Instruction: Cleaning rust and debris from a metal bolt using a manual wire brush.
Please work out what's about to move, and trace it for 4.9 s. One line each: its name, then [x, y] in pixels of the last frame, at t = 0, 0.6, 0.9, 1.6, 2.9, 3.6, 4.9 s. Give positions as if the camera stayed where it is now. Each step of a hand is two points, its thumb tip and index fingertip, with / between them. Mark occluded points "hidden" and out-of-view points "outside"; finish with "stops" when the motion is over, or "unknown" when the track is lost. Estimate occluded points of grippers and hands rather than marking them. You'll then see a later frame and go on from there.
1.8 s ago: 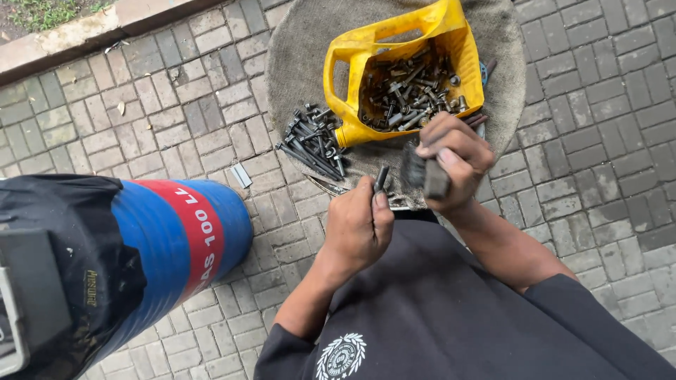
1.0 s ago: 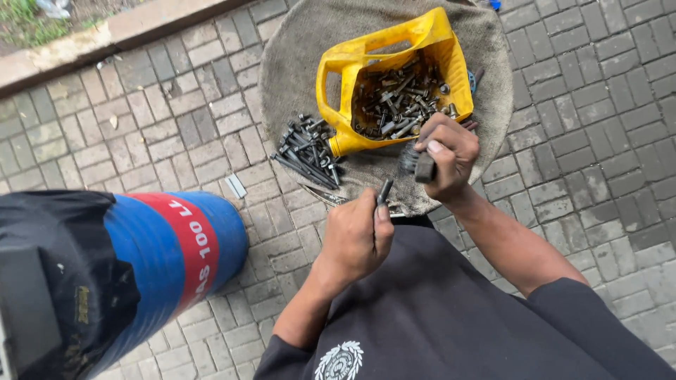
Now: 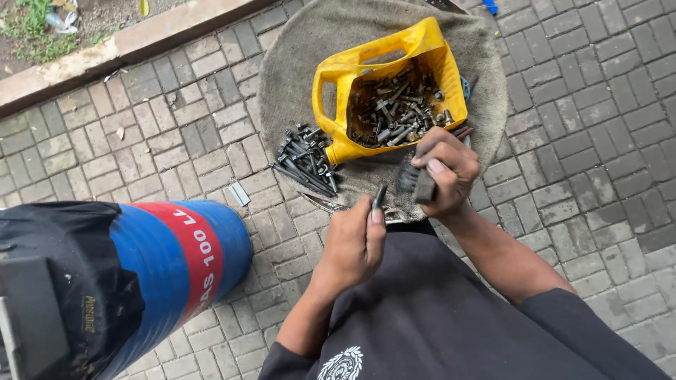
dark wire brush: [420, 180] [425, 203] [399, 168] [403, 180] [399, 188] [414, 168] [414, 168]
short flanged metal bolt: [378, 199] [372, 189] [359, 190] [376, 194] [336, 185] [369, 224] [387, 214]
gray-beige cloth: [382, 108] [382, 108] [382, 108] [382, 108] [382, 108] [382, 108] [373, 119]
left hand: [374, 212]/[382, 217] [368, 199]/[375, 209] [356, 197]/[366, 212] [369, 196]/[381, 224] [341, 194]/[349, 208] [370, 230]/[369, 229] [386, 222]/[381, 224]
right hand: [434, 161]/[414, 169] [443, 184]/[416, 182] [413, 148]/[400, 159] [412, 187]/[397, 175] [403, 172]/[402, 189] [393, 209]/[397, 200] [394, 181]/[391, 182]

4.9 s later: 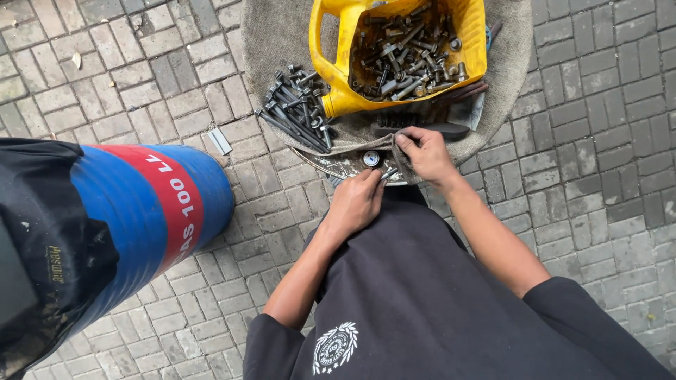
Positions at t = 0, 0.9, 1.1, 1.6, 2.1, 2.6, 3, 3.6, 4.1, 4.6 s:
short flanged metal bolt: [386, 175] [387, 171] [389, 171] [387, 171] [385, 174] [385, 168] [388, 171] [388, 161] [394, 163] [382, 168]
left hand: [384, 184]/[378, 186] [389, 173]/[391, 184] [390, 176]/[389, 178] [384, 177]/[387, 182] [383, 176]/[383, 180] [383, 162]/[385, 174] [383, 164]/[385, 178] [382, 158]/[381, 181] [362, 153]/[368, 158] [373, 172]/[374, 157]
right hand: [395, 139]/[392, 140] [391, 164]/[389, 163] [387, 152]/[385, 154] [393, 155]/[390, 155] [393, 176]/[388, 169] [387, 172]/[386, 168] [391, 176]/[388, 168] [397, 160]/[393, 154] [403, 167]/[396, 167] [394, 170]/[396, 186]

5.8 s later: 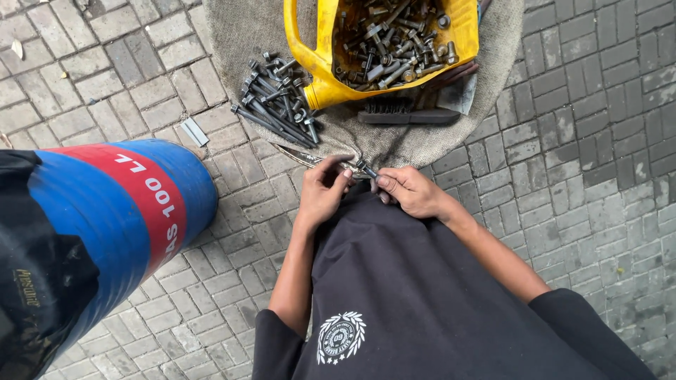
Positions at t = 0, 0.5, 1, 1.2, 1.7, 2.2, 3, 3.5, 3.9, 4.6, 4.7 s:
short flanged metal bolt: [364, 172] [362, 156] [380, 144] [385, 133] [404, 132] [425, 135] [420, 147] [431, 144] [433, 141] [443, 139] [445, 142]
folded reddish-brown sandpaper: [453, 75] [453, 75] [462, 70] [458, 73] [465, 104] [446, 122] [447, 139] [456, 129] [462, 127] [477, 130] [473, 125]
left hand: [350, 172]/[354, 156] [366, 162]/[367, 169] [378, 146]/[380, 154] [383, 136]/[390, 142] [404, 135]/[416, 141] [423, 134]/[429, 147] [422, 148]/[423, 150] [433, 144]/[437, 144] [437, 145]/[441, 147] [447, 139]/[452, 143] [447, 140]/[451, 145]
right hand: [377, 175]/[382, 197] [382, 170]/[381, 181] [448, 92]/[449, 94] [453, 96]/[448, 99] [475, 107]/[467, 105] [438, 133]/[441, 118] [437, 133]/[441, 137] [448, 122]/[452, 127] [452, 120]/[456, 125] [465, 124]/[462, 125] [466, 121]/[461, 123]

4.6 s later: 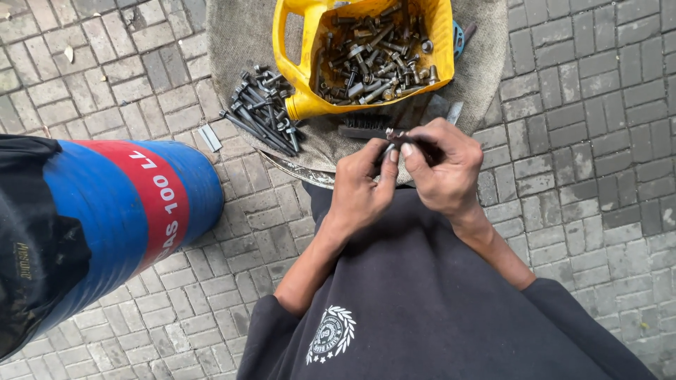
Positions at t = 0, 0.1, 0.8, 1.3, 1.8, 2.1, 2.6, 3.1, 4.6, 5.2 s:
short flanged metal bolt: [389, 151] [391, 154] [392, 162] [387, 166] [393, 163] [395, 159] [394, 156] [400, 152] [405, 165] [378, 167]
folded reddish-brown sandpaper: [414, 144] [410, 138] [419, 156] [403, 162] [404, 149] [406, 146] [403, 144] [410, 141] [411, 149] [423, 152]
left hand: [392, 151]/[398, 156] [392, 152]/[397, 158] [392, 161]/[399, 174] [393, 163]/[399, 172] [397, 162]/[403, 157] [398, 164]/[403, 159] [393, 160]/[399, 155] [395, 161]/[402, 151] [399, 174]/[405, 170] [382, 168]/[389, 175]
right hand: [403, 137]/[403, 138] [403, 134]/[401, 136] [419, 148]/[417, 145] [406, 153]/[399, 153] [405, 148]/[403, 151] [406, 146]/[406, 150] [406, 146]/[404, 144] [410, 139]/[408, 140] [405, 131]/[403, 140] [423, 142]/[418, 139]

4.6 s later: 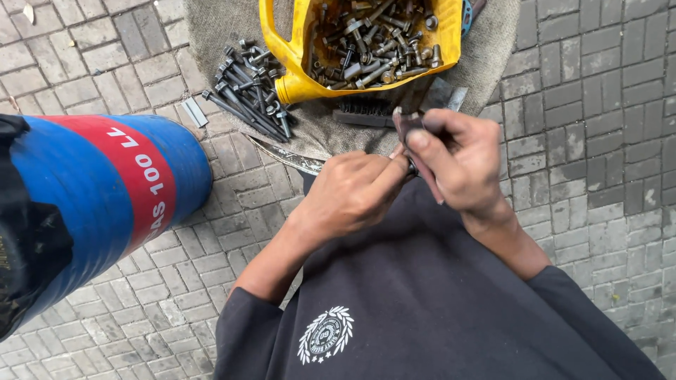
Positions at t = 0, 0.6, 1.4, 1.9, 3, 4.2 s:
short flanged metal bolt: [408, 166] [380, 168] [388, 168] [387, 164] [279, 140] hidden
folded reddish-brown sandpaper: [415, 148] [428, 151] [410, 169] [405, 161] [392, 142] [387, 138]
left hand: [401, 175]/[407, 171] [384, 169]/[391, 176] [383, 171]/[389, 192] [383, 163]/[390, 188] [287, 152]/[289, 143] [259, 86]/[248, 73]
right hand: [410, 128]/[406, 137] [428, 140]/[422, 136] [410, 161]/[410, 158] [399, 165]/[402, 160] [387, 138]/[389, 137] [384, 130]/[388, 129]

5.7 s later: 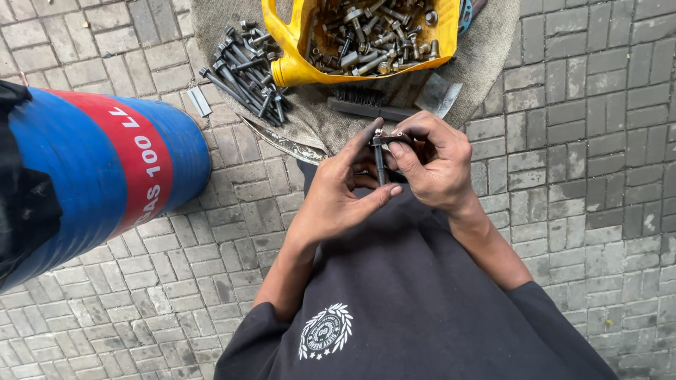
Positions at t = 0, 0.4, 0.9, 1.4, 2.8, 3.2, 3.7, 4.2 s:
folded reddish-brown sandpaper: [395, 140] [404, 172] [389, 192] [389, 203] [322, 211] [290, 188] [299, 172] [384, 117]
long flanged metal bolt: [379, 161] [380, 174] [381, 191] [381, 198] [319, 202] [288, 193] [307, 163] [303, 132]
left hand: [395, 191]/[379, 122] [397, 207]/[387, 140] [392, 220]/[394, 157] [392, 230]/[397, 168] [327, 240]/[335, 171] [297, 231]/[306, 163] [313, 203]/[326, 132] [309, 185]/[325, 98]
right hand: [395, 139]/[397, 138] [394, 174]/[397, 172] [388, 195]/[382, 194] [389, 201]/[382, 203] [321, 201]/[321, 204] [289, 189]/[289, 190] [304, 165]/[305, 171] [367, 122]/[380, 119]

